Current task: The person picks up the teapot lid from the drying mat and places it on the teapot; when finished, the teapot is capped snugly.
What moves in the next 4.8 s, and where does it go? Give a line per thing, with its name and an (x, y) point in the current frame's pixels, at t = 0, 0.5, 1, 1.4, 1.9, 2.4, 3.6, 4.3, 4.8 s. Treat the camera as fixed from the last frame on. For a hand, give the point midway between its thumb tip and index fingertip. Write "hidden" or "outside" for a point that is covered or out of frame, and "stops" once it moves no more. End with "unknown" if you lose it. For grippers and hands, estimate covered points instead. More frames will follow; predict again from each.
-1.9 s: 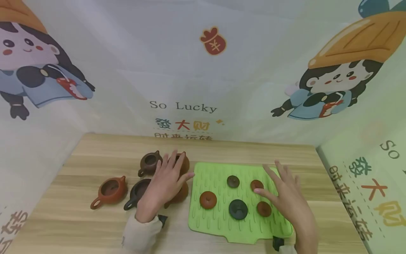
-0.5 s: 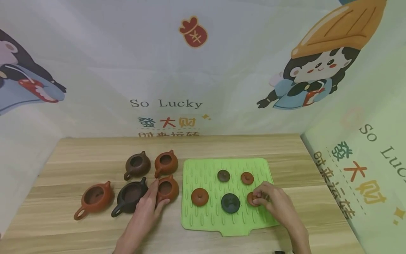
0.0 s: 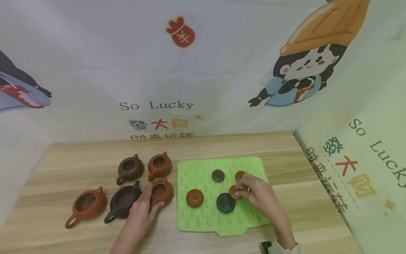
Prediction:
medium reddish-brown teapot lid: (235, 192) (221, 192) (205, 189) (198, 191) (191, 192) (181, 193) (160, 191) stops
right hand: (229, 188) (215, 188) (200, 185) (192, 187) (186, 188) (177, 188) (160, 186) (155, 185) (156, 185)

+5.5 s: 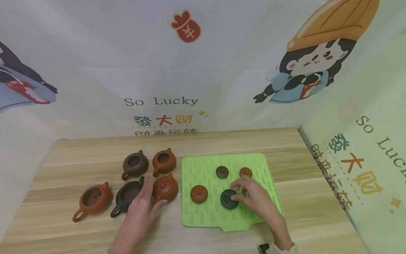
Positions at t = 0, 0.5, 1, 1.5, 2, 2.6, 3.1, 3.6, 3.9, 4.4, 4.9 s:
black teapot lid: (230, 199) (229, 198) (230, 199) (229, 199) (229, 199) (229, 199) (229, 199) (224, 196) (218, 194) (202, 195) (192, 196)
left hand: (157, 182) (129, 187) (130, 191) stops
right hand: (222, 189) (225, 195) (224, 194) (223, 195) (223, 195) (223, 195) (222, 194) (218, 192) (213, 190) (198, 190) (189, 190)

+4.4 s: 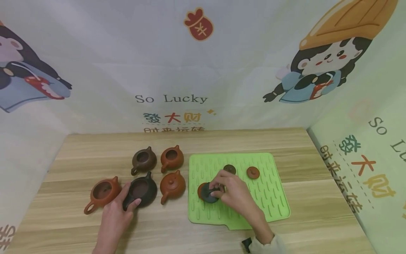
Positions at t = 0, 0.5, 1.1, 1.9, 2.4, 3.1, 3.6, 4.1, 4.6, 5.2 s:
black teapot lid: (210, 193) (200, 193) (186, 196) (177, 193) (167, 192) (154, 191) (144, 190) (140, 189) stops
right hand: (205, 188) (196, 187) (184, 190) (176, 187) (166, 185) (155, 184) (146, 183) (141, 181) stops

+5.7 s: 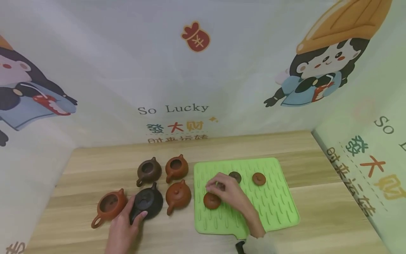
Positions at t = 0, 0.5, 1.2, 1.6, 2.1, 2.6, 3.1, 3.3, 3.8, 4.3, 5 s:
large reddish-brown teapot lid: (212, 200) (212, 200) (212, 200) (212, 201) (212, 200) (210, 198) (211, 196) (210, 197) (209, 197) (204, 197) (195, 199)
left hand: (140, 197) (121, 190) (112, 192) (109, 196) stops
right hand: (199, 182) (208, 191) (205, 194) (204, 195) (204, 195) (203, 192) (203, 190) (202, 191) (201, 191) (197, 191) (188, 193)

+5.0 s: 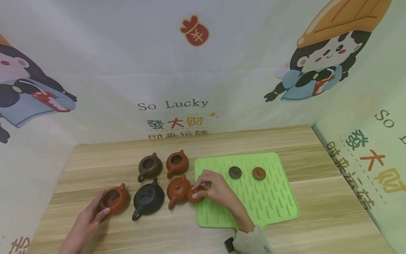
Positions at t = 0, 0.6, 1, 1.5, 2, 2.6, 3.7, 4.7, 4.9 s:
large reddish-brown teapot lid: (195, 194) (188, 196) (180, 199) (174, 201) (169, 200) (160, 202) (140, 199) (120, 195) (115, 198)
right hand: (189, 188) (182, 190) (175, 192) (169, 195) (164, 195) (156, 197) (138, 195) (120, 190) (115, 193)

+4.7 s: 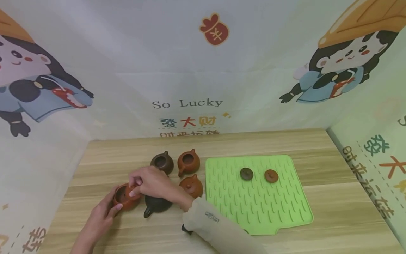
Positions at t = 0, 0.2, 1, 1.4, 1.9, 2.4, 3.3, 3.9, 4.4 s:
large reddish-brown teapot lid: (133, 192) (128, 194) (123, 197) stops
left hand: (122, 189) (122, 189) (121, 190) (121, 190) (122, 190) (121, 189) (121, 182) (179, 153) (181, 157)
right hand: (132, 187) (127, 190) (122, 192) (121, 191) (122, 190) (121, 190) (267, 166) (262, 171) (261, 172)

